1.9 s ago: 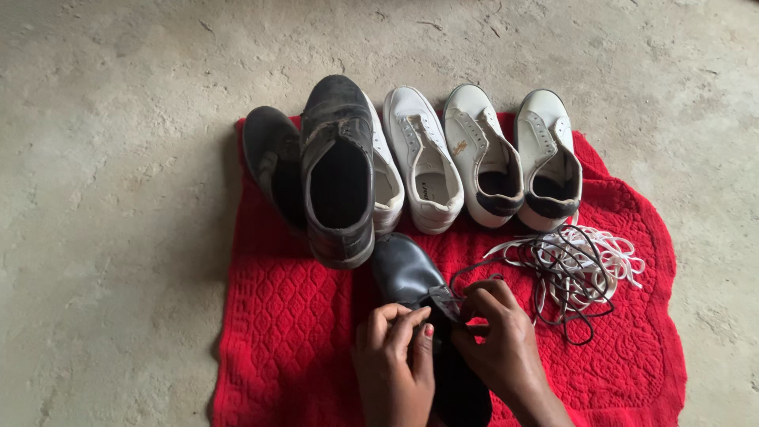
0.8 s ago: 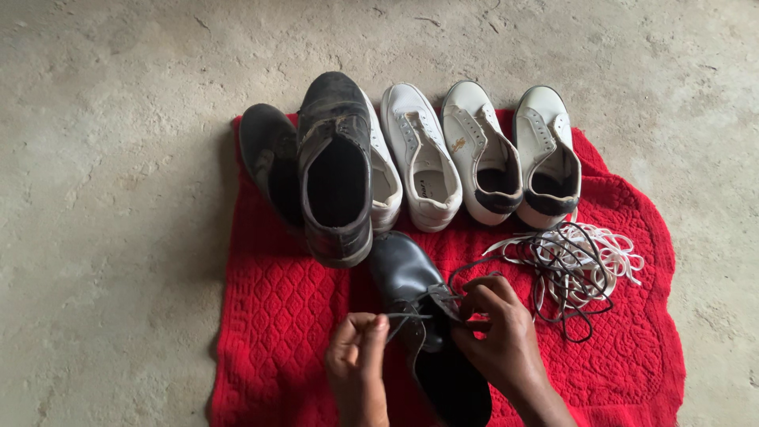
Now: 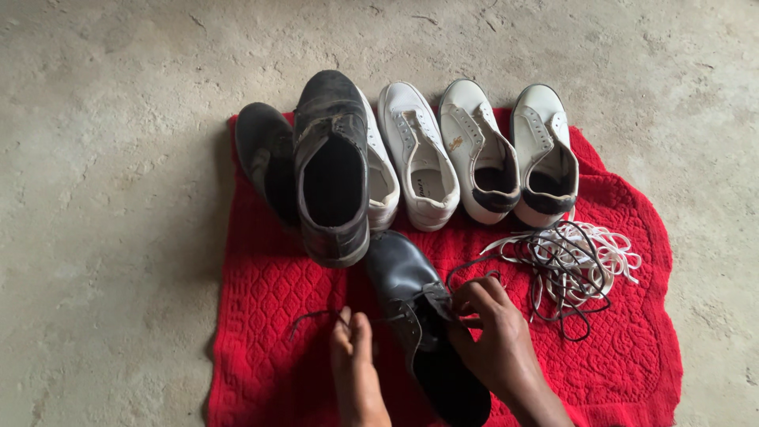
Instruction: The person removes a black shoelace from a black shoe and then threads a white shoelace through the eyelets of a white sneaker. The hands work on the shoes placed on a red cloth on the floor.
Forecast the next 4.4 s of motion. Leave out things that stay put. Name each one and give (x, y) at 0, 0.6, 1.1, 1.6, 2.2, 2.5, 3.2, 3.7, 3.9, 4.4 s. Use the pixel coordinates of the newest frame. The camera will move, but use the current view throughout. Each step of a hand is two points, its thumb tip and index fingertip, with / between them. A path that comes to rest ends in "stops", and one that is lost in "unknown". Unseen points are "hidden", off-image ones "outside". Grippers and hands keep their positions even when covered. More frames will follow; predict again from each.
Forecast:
shiny black leather shoe: (427, 325) (414, 317) (429, 323) (439, 322) (425, 318) (437, 323) (432, 322) (427, 314) (432, 321) (435, 323)
black shoelace: (385, 318) (426, 302) (454, 293) (529, 308) (447, 309) (452, 313) (444, 302) (458, 292) (448, 297) (446, 298)
left hand: (355, 315)/(345, 307) (435, 327)/(366, 296) (440, 346)/(391, 284) (444, 354)/(394, 279) (435, 342)/(401, 281) (440, 344)/(401, 279) (442, 359)/(398, 285) (451, 321)/(410, 287) (462, 328)/(411, 289) (424, 353)/(421, 318)
right hand: (450, 326)/(453, 303) (429, 324)/(421, 304) (455, 327)/(448, 324) (718, 296)/(699, 317) (436, 313)/(435, 301) (501, 340)/(497, 341) (446, 322)/(455, 299) (432, 330)/(437, 326) (440, 361)/(447, 351) (454, 312)/(452, 299)

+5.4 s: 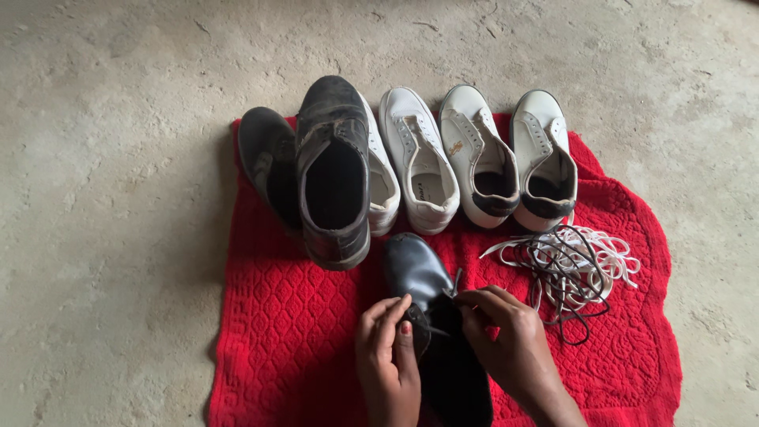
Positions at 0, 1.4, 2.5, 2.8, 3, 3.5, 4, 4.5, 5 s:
shiny black leather shoe: (435, 326) (435, 327) (441, 319) (442, 325) (439, 324) (439, 323) (360, 330) (297, 342) (301, 338)
black shoelace: (451, 306) (451, 301) (454, 320) (583, 302) (706, 268) (612, 249) hidden hidden hidden
scuffed black leather shoe: (333, 171) (333, 171) (333, 171) (333, 171) (333, 171) (333, 171) (333, 171) (235, 180) (228, 194)
left hand: (406, 319)/(408, 294) (438, 335)/(411, 305) (447, 335)/(427, 303) (431, 329)/(409, 301) (446, 333)/(399, 302) (422, 368)/(394, 323) (321, 373)/(303, 328) (271, 379)/(252, 334) (269, 393)/(277, 353)
right hand: (465, 313)/(458, 297) (475, 300)/(465, 289) (453, 363)/(451, 349) (640, 287)/(632, 277) (694, 283)/(700, 268) (472, 339)/(489, 293) (358, 291)/(369, 207) (244, 292)/(275, 263) (275, 367)/(285, 288)

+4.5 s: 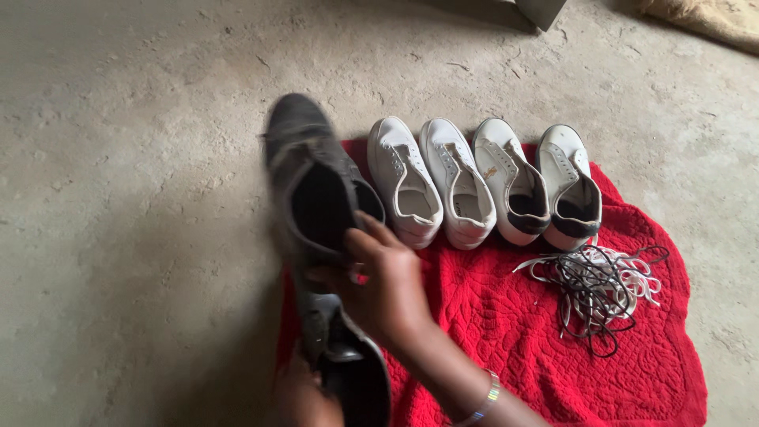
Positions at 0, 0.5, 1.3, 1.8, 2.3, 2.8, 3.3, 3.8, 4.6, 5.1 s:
shiny black leather shoe: (338, 344) (349, 336) (335, 301) stops
scuffed black leather shoe: (311, 184) (289, 202) stops
tangled bundle of black and white laces: (599, 287) (599, 287) (599, 287) (605, 272) (646, 256) (637, 256) (652, 257) (654, 257) (646, 260) (686, 250)
left hand: (317, 376)/(299, 333) (315, 390)/(321, 352) (430, 325)/(439, 309) (516, 401)/(516, 399) (522, 401)/(523, 403) (524, 397)/(524, 396) (514, 378)/(505, 327) (518, 376)/(504, 327) (523, 373)/(503, 325) (493, 346)/(474, 301)
right hand: (321, 279)/(349, 254) (340, 351)/(354, 278) (473, 278)/(473, 255) (574, 313)/(590, 248) (666, 264)/(663, 244) (656, 266)/(672, 235) (633, 248)/(636, 248) (588, 267)/(594, 260) (637, 276)/(690, 247) (692, 277)/(718, 255)

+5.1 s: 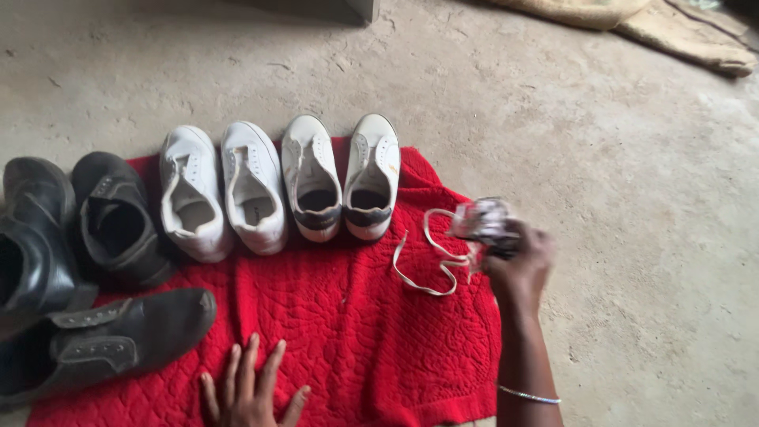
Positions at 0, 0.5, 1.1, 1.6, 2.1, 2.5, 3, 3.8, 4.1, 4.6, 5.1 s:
tangled bundle of black and white laces: (484, 228) (457, 240) stops
white sneaker with black heel: (371, 177) (371, 177) (363, 184) (329, 271) (332, 300) (346, 353) (320, 339) (330, 349) (312, 339) (312, 355) (312, 355)
white shoelace: (433, 270) (416, 264) (416, 264) (416, 264) (416, 264) (416, 264) (416, 264) (413, 270) (314, 328) (286, 364) (234, 357)
left hand: (307, 387)/(276, 345) (308, 367)/(286, 356) (378, 395)/(322, 361) (304, 360)/(287, 332) (335, 377)/(304, 351) (343, 400)/(319, 375) (314, 379)/(288, 348) (328, 391)/(308, 353) (334, 396)/(322, 361) (257, 382)/(284, 372) (298, 389)/(272, 350)
right hand: (488, 255)/(504, 228) (414, 292)/(403, 286) (363, 255)/(370, 213) (342, 385)/(346, 358) (348, 385)/(352, 373) (349, 341)/(366, 329) (338, 325)/(350, 309) (445, 286)/(441, 286) (296, 384)/(296, 371) (339, 349)/(315, 324) (296, 382)/(287, 367)

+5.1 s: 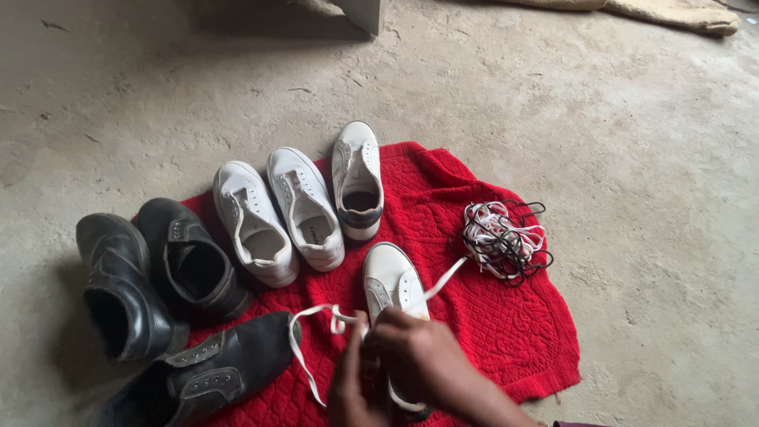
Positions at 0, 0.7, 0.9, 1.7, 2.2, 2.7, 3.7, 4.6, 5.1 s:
white shoelace: (346, 320) (352, 330) (339, 327) (308, 332) (315, 343) (319, 342) (332, 339) (310, 354) (323, 347)
left hand: (372, 367)/(347, 330) (302, 360)/(311, 347) (251, 373)/(269, 361) (166, 414)/(171, 386) (341, 385)/(334, 409) (330, 367)/(300, 332) (358, 365)/(364, 347) (369, 359)/(356, 327) (334, 353)/(341, 348)
right hand: (384, 353)/(376, 339) (418, 312)/(420, 307) (450, 275)/(451, 270) (481, 253)/(478, 248) (458, 280)/(460, 270) (445, 276)/(433, 269) (371, 348)/(361, 329) (384, 338)/(377, 328) (388, 330)/(372, 307)

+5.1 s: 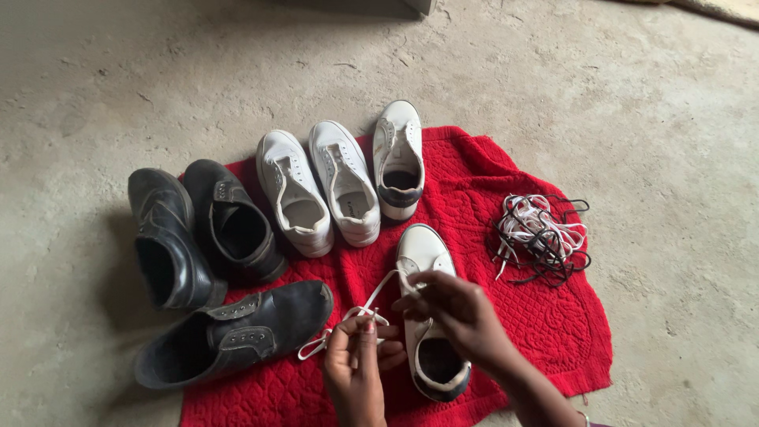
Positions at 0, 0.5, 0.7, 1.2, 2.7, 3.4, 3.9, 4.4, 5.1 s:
left hand: (369, 324)/(375, 320) (392, 329)/(391, 321) (387, 330)/(383, 324) (374, 326)/(369, 312) (381, 327)/(379, 318) (375, 329)/(372, 321) (216, 362)/(227, 350) (146, 424)/(128, 405) (300, 331)/(301, 325)
right hand: (423, 306)/(409, 283) (400, 327)/(393, 309) (400, 333)/(389, 318) (395, 343)/(390, 335) (396, 338)/(389, 325) (393, 346)/(390, 338) (510, 252)/(503, 243) (578, 220)/(561, 230) (551, 224)/(554, 198)

